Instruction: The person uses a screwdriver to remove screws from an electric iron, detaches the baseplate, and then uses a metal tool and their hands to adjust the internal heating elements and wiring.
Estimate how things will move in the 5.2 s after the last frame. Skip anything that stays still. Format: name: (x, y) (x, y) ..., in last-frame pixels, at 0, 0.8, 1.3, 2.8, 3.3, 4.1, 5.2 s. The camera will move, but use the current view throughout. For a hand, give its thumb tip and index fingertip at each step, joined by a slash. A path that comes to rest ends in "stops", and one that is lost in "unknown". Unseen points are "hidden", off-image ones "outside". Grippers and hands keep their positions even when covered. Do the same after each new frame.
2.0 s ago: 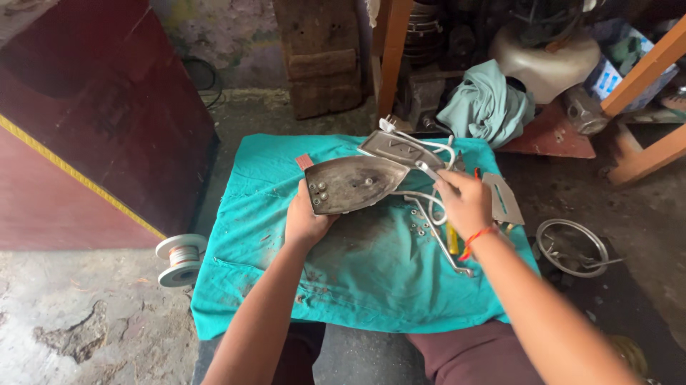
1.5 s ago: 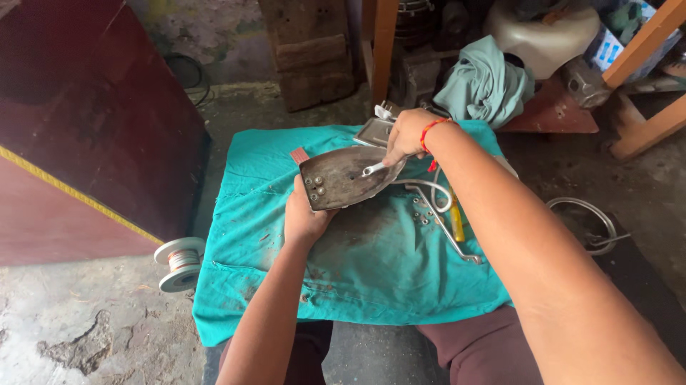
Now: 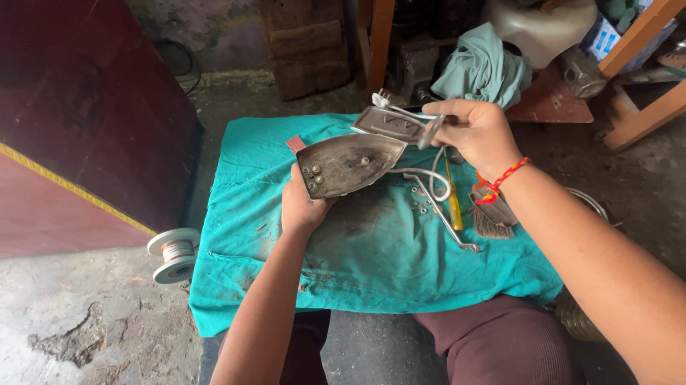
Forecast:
small silver ring spanner: (432, 130) (387, 145) (388, 145) (394, 153) (391, 153) (379, 191) (328, 170)
left hand: (340, 190)/(314, 167) (339, 190)/(311, 166) (339, 192)/(310, 167) (338, 192)/(308, 167) (338, 192)/(308, 168) (336, 190)/(308, 171) (314, 187)/(309, 177)
right hand: (432, 127)/(423, 112) (394, 141)/(395, 139) (396, 151)/(394, 142) (404, 149)/(407, 151) (398, 151)/(412, 147) (375, 180)/(378, 188) (318, 168)/(301, 172)

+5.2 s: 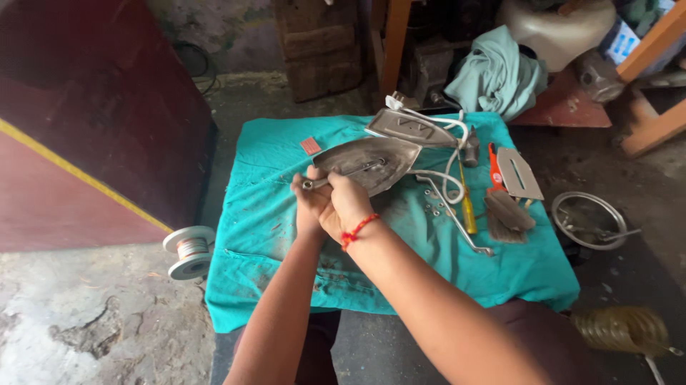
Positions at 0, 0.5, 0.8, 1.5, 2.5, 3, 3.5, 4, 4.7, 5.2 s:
small silver ring spanner: (343, 173) (408, 155) (412, 147) (403, 156) (404, 156) (366, 186) (368, 186) (361, 232) (372, 181) (359, 182)
left hand: (328, 190)/(323, 180) (355, 195)/(325, 172) (357, 193)/(327, 171) (354, 197)/(325, 173) (356, 196)/(326, 174) (359, 196)/(329, 172) (363, 198)/(334, 171) (348, 195)/(333, 175) (365, 199)/(338, 170) (364, 197)/(336, 170)
right hand: (334, 171)/(316, 175) (419, 163)/(415, 174) (420, 144)/(438, 144) (407, 150)/(439, 149) (408, 162)/(429, 192) (372, 182)/(389, 195) (373, 179)/(393, 189) (352, 219)/(350, 231) (378, 178)/(392, 186) (359, 178)/(384, 184)

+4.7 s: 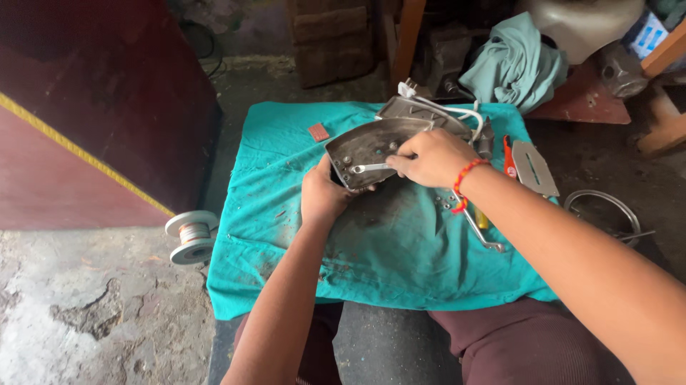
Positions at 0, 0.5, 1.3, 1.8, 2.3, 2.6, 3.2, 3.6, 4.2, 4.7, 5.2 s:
small silver ring spanner: (384, 167) (370, 167) (378, 219) (376, 208) (365, 187) (385, 166) (381, 211) (380, 169) (371, 174) (394, 166) (364, 169)
left hand: (376, 184)/(348, 154) (375, 183)/(347, 153) (363, 183)/(345, 159) (361, 184)/(344, 157) (368, 181)/(348, 155) (372, 185)/(346, 156) (366, 184)/(345, 159) (373, 185)/(346, 157) stops
right hand: (390, 164)/(404, 172) (370, 163)/(396, 170) (367, 190)/(363, 208) (383, 210)/(372, 224) (381, 190)/(389, 211) (397, 163)/(426, 178) (372, 201)/(370, 214) (390, 166)/(400, 179) (373, 170)/(398, 189) (403, 171)/(400, 181) (367, 163)/(383, 158)

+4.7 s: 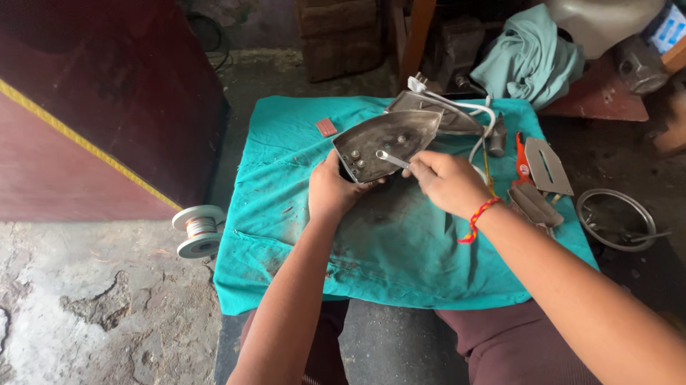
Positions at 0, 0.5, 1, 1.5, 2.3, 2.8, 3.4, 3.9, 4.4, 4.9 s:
metal iron cover shell: (384, 143) (375, 145) (371, 146) (374, 144) (386, 139) (386, 141) (386, 137) (392, 133) (398, 145) (403, 145)
small silver ring spanner: (402, 164) (372, 166) (372, 157) (374, 162) (397, 205) (395, 156) (417, 187) stops
left hand: (380, 183)/(350, 153) (379, 181)/(350, 151) (380, 179)/(354, 150) (381, 177)/(355, 151) (370, 177)/(354, 155) (381, 177)/(355, 151) (380, 173)/(336, 144) (381, 171)/(355, 138) (360, 160)/(348, 148) (370, 179)/(355, 155)
right hand: (411, 169)/(408, 178) (374, 160)/(391, 155) (374, 152)/(392, 146) (373, 158)/(395, 161) (367, 176)/(375, 201) (402, 164)/(400, 171) (412, 191)/(427, 194) (419, 187)/(432, 189) (416, 192)/(432, 194) (415, 192)/(430, 191)

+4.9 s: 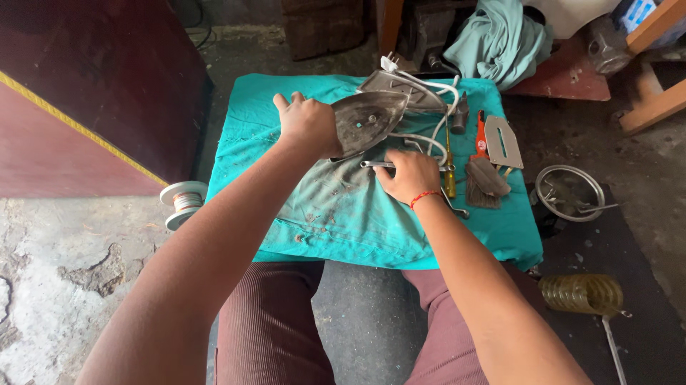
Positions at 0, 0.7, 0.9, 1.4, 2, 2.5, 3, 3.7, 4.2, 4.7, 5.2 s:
right hand: (374, 167)/(389, 166) (369, 152)/(379, 133) (373, 148)/(375, 140) stops

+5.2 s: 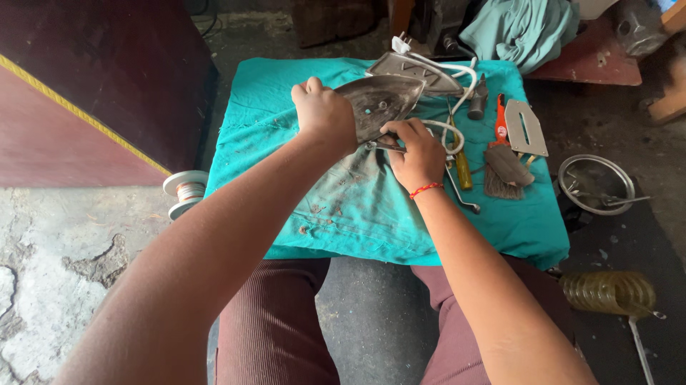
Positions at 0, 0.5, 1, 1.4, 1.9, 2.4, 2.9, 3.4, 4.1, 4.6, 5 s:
left hand: (338, 139)/(330, 121) (341, 131)/(337, 117) (339, 130)/(334, 112) (334, 123)/(325, 109) (328, 122)/(328, 112) (344, 126)/(329, 113) (337, 123)/(331, 108) (332, 123)/(327, 112) (320, 120)/(331, 118) (324, 129)/(326, 120) (316, 130)/(324, 120)

